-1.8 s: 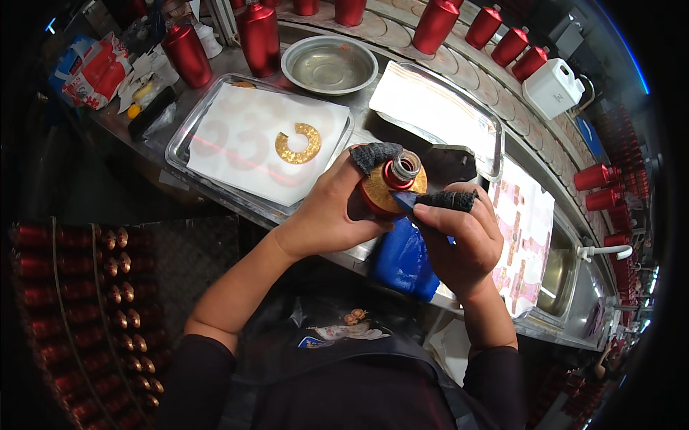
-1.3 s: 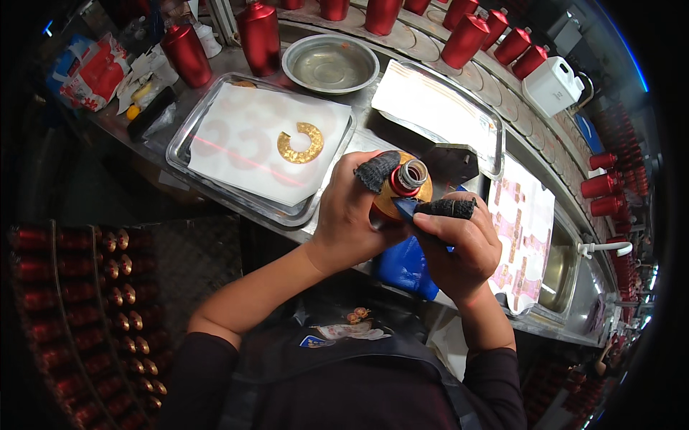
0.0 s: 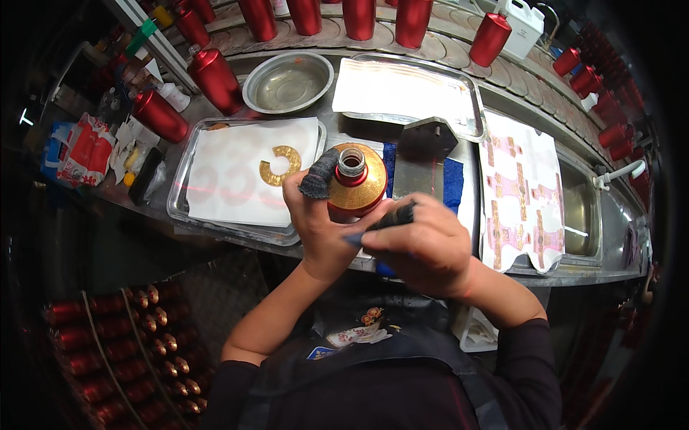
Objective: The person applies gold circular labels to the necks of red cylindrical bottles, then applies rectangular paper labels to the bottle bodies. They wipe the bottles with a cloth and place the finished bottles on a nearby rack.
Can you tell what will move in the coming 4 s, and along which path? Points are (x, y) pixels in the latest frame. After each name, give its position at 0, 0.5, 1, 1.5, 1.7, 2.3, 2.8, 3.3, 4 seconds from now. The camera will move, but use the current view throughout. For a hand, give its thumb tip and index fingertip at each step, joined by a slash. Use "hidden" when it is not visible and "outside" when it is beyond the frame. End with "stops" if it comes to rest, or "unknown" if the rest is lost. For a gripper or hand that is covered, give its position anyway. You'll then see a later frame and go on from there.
red cylindrical bottle: (354, 184) (344, 187) (335, 186) (344, 188) (341, 196) (342, 192) (349, 185) (353, 181) (439, 213)
dark blue scraper: (375, 228) (392, 157) (394, 200) (364, 134) (352, 141) (390, 147) (380, 190) (368, 199) hidden
left hand: (381, 206)/(333, 165) (356, 230)/(334, 163) (362, 235)/(319, 162) (356, 243)/(339, 147) (365, 250)/(336, 156) (376, 229)/(338, 163) (381, 214)/(334, 153) (376, 205)/(330, 160) (460, 203)/(412, 171)
right hand: (381, 235)/(372, 230) (381, 161)/(389, 146) (382, 205)/(386, 180) (349, 143)/(353, 128) (337, 146)/(336, 130) (382, 154)/(381, 139) (384, 208)/(377, 205) (365, 236)/(354, 232) (438, 263)/(448, 217)

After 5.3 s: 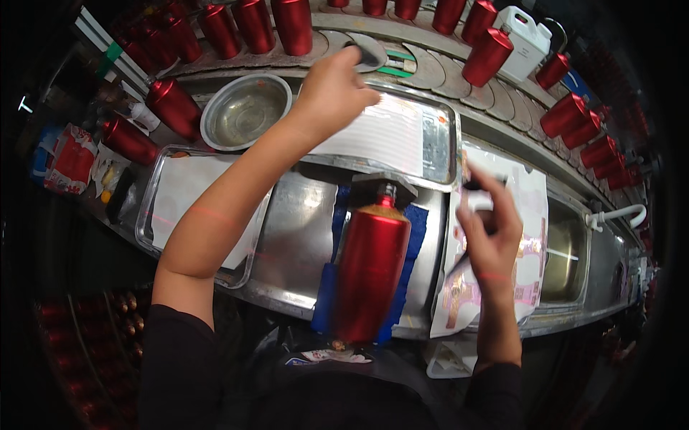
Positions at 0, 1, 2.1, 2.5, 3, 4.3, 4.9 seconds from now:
red cylindrical bottle: (371, 269) (371, 269) (354, 261) (356, 262) (355, 263) (357, 256) (361, 250)
dark blue scraper: (463, 261) (387, 363) (396, 365) (398, 366) (394, 366) (392, 354) (393, 360)
left hand: (373, 97)/(357, 81) (328, 307)/(312, 281) (338, 307)/(323, 246) (341, 307)/(329, 250) (344, 310)/(327, 250) (353, 319)/(352, 310) (330, 314)/(327, 298)
right hand: (455, 207)/(466, 160) (377, 319)/(382, 324) (385, 319)/(389, 324) (388, 322)/(391, 325) (385, 320)/(389, 324) (381, 311)/(385, 313) (386, 315)/(388, 320)

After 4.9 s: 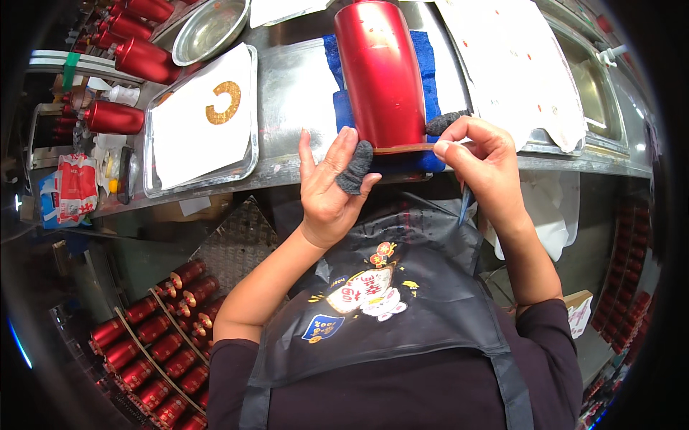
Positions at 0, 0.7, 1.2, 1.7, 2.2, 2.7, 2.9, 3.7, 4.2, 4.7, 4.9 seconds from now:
dark blue scraper: (465, 204) (458, 202) (462, 199) (458, 203) (462, 202) (456, 204) (458, 215) (457, 204) (460, 201) (445, 207) (445, 211)
left hand: (374, 176)/(364, 154) (383, 152)/(378, 116) (389, 170)/(388, 148) (375, 175)/(357, 138) (395, 162)/(407, 141) (377, 185)/(360, 154) (374, 183)/(359, 156) (383, 150)/(391, 119) (373, 178)/(368, 156) (384, 161)/(366, 119) (372, 182)/(357, 150)
right hand: (438, 146)/(442, 153) (431, 145)/(435, 150) (436, 143)/(438, 148) (427, 150)/(431, 152) (433, 146)/(435, 149) (425, 146)/(427, 150) (428, 154)/(434, 157) (425, 144)/(429, 148) (433, 144)/(436, 151) (418, 149)/(424, 153) (416, 144)/(426, 144)

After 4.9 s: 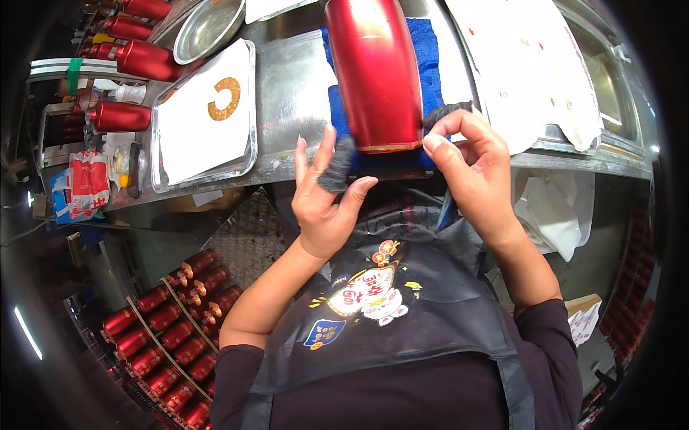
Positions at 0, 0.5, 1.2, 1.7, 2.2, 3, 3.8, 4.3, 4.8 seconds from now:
dark blue scraper: (447, 212) (413, 209) (417, 209) (421, 209) (432, 198) hidden hidden (517, 37) (529, 30)
thin gold strip decal: (389, 147) (404, 144) (406, 142) (387, 144) (384, 143) (381, 141) (388, 151) (388, 170) (396, 165)
left hand: (374, 178)/(357, 145) (372, 174)/(363, 148) (370, 173)/(368, 151) (364, 170)/(366, 145) (387, 160)/(390, 144) (375, 142)/(351, 102) (376, 148)/(340, 88) (382, 162)/(339, 103) (390, 160)/(350, 95)
right hand: (417, 141)/(428, 141) (391, 145)/(423, 124) (401, 137)/(422, 125) (406, 138)/(419, 126) (427, 137)/(420, 118) (422, 176)/(415, 156) (444, 107)/(438, 94) (500, 10)/(508, 10) (515, 3)/(516, 3)

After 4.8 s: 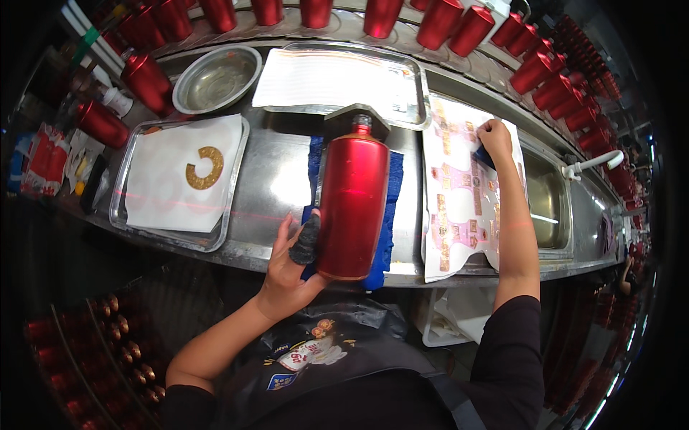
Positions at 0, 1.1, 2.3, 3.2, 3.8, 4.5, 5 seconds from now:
dark blue scraper: (484, 157) (520, 246) (401, 261) (408, 281) (409, 281) (408, 276) (408, 282)
label decal with gold Chinese characters: (474, 145) (406, 244) (355, 208) (359, 203) (360, 203) (357, 205) (357, 208)
left hand: (337, 271)/(320, 217) (363, 283)/(364, 203) (347, 259)/(353, 206) (318, 222)/(295, 171) (322, 229)/(295, 172) (350, 253)/(344, 188) (352, 251)/(346, 188)
right hand: (481, 131)/(481, 131) (451, 191)/(454, 177) (355, 225)/(369, 148) (362, 250)/(382, 172) (361, 253)/(381, 168) (360, 247)/(372, 166) (360, 258)/(374, 174)

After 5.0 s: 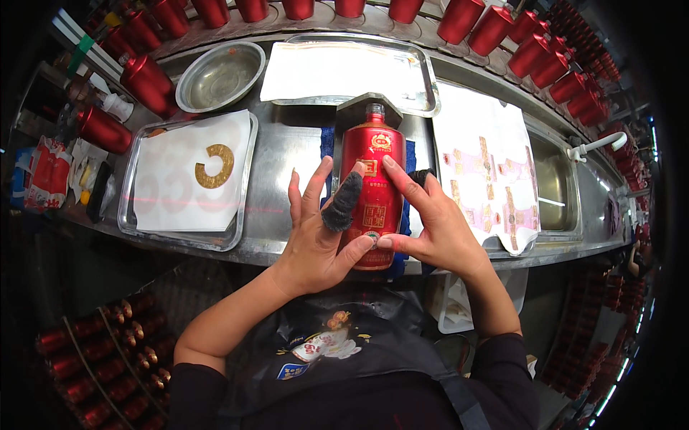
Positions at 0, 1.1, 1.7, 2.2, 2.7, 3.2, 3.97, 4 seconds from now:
left hand: (372, 240)/(364, 176) (375, 240)/(364, 171) (359, 227)/(347, 156) (361, 236)/(347, 160) (361, 242)/(345, 159) (362, 250)/(347, 161) (371, 241)/(356, 165) (372, 241)/(358, 167)
right hand: (380, 246)/(389, 161) (383, 243)/(385, 161) (395, 234)/(401, 157) (391, 241)/(398, 158) (386, 250)/(399, 157) (390, 244)/(402, 156) (395, 232)/(406, 158) (393, 233)/(403, 160)

